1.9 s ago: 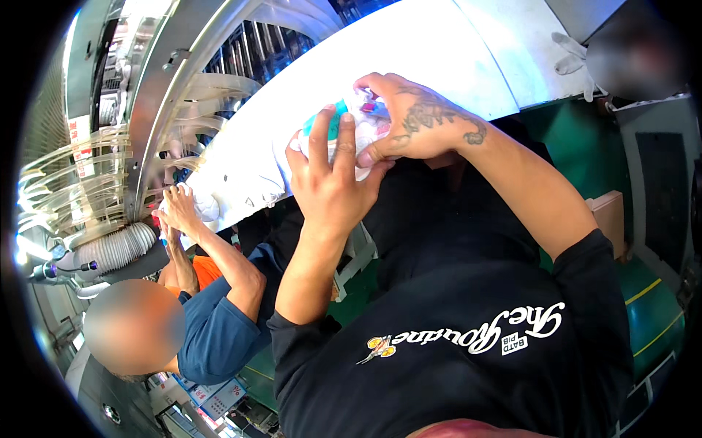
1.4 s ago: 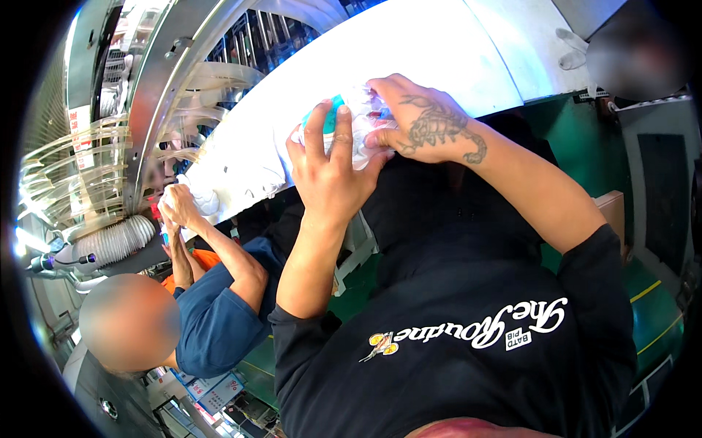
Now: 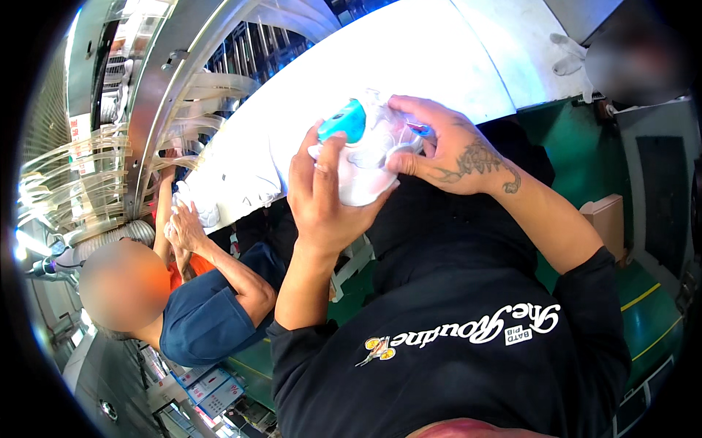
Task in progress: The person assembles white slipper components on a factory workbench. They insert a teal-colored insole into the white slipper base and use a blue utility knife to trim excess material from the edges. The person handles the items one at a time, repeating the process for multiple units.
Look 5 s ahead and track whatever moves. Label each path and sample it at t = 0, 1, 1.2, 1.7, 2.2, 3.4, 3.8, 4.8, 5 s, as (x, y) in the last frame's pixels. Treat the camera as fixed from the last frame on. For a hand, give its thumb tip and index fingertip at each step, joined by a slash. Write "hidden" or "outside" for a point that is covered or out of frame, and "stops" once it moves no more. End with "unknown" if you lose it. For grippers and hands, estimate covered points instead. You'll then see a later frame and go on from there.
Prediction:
white shoe with teal insert: (362, 151) (356, 157) (361, 155) (365, 149) (362, 140) (403, 97) (405, 99) (408, 108) (415, 107)
blue utility knife: (422, 130) (416, 145) (425, 102) (412, 102) (404, 92) (443, 62) (445, 89) (430, 100) (441, 90)
left hand: (384, 178)/(341, 134) (377, 187)/(355, 150) (382, 183)/(360, 146) (388, 177)/(374, 139) (384, 173)/(360, 123) (403, 133)/(386, 67) (405, 133)/(387, 64) (407, 139)/(391, 84) (408, 142)/(406, 86)
right hand: (390, 155)/(397, 109) (380, 63)/(400, 109) (418, 34)/(421, 83) (392, 48)/(403, 72) (385, 28)/(397, 73) (444, 8)/(443, 44) (451, 39)/(455, 73) (405, 128)/(423, 68) (408, 118)/(418, 62)

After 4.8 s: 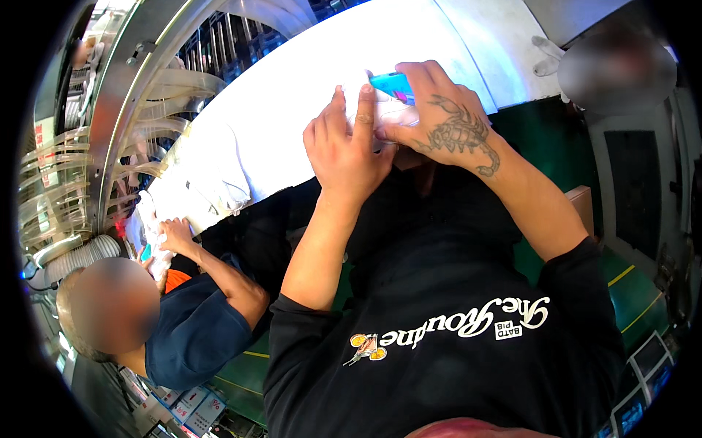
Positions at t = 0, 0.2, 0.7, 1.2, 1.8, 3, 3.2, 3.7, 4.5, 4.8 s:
white shoe with teal insert: (386, 109) (393, 108) (398, 112) (408, 111) (412, 116) (372, 133) (381, 128) (407, 115) (361, 160) (335, 155)
blue utility knife: (410, 101) (422, 91) (431, 77) (465, 89) (480, 111) (415, 65) stops
left hand: (383, 142)/(371, 84) (384, 145)/(386, 86) (409, 138)/(397, 96) (415, 146)/(410, 91) (423, 140)/(412, 88) (392, 162)/(363, 116) (399, 154)/(376, 107) (408, 143)/(406, 101) (354, 198)/(331, 92) (312, 190)/(300, 92)
right hand: (383, 130)/(402, 68) (387, 120)/(397, 62) (401, 31)/(415, 67) (456, 35)/(463, 67) (484, 67)/(486, 98) (378, 180)/(352, 91) (384, 161)/(368, 95) (394, 148)/(428, 82) (376, 194)/(340, 95) (339, 179)/(322, 86)

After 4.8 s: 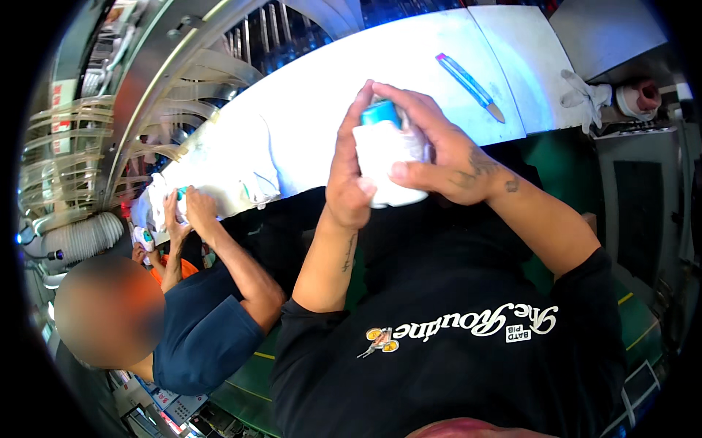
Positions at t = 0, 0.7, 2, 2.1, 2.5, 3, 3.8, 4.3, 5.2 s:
white shoe with teal insert: (391, 157) (345, 178) (369, 131) (364, 128) (364, 139) (368, 141) (454, 157) (464, 136) (465, 135)
left hand: (372, 186)/(358, 90) (323, 172)/(322, 160) (327, 143)/(322, 132) (322, 140)/(320, 129) (332, 147)/(326, 134) (341, 145)/(327, 136) (403, 149)/(396, 142) (424, 155)/(425, 110) (435, 150)/(425, 114)
right hand: (393, 180)/(381, 89) (369, 200)/(352, 125) (472, 87)/(485, 63) (435, 114)/(441, 75) (389, 148)/(378, 97) (399, 163)/(409, 102) (474, 185)/(478, 136) (496, 144)/(479, 122) (500, 129)/(485, 112)

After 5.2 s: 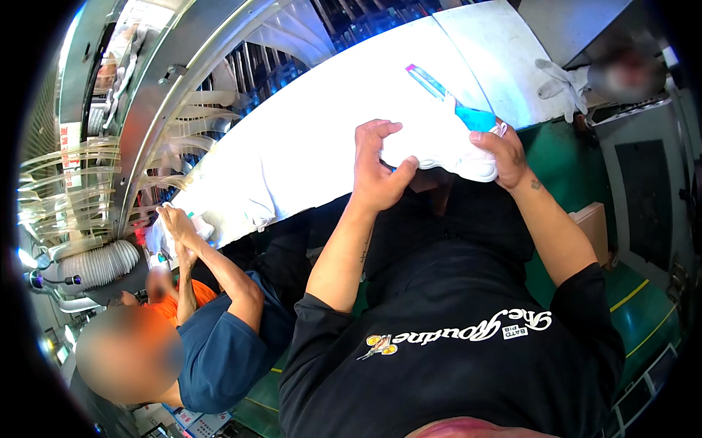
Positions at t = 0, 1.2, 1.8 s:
white shoe with teal insert: (441, 145) (410, 195) (418, 134)
left hand: (412, 163)/(398, 129) (381, 157)/(372, 137) (319, 125)/(302, 119)
right hand: (475, 133)/(460, 118) (425, 237)/(430, 196) (444, 160)/(447, 110)

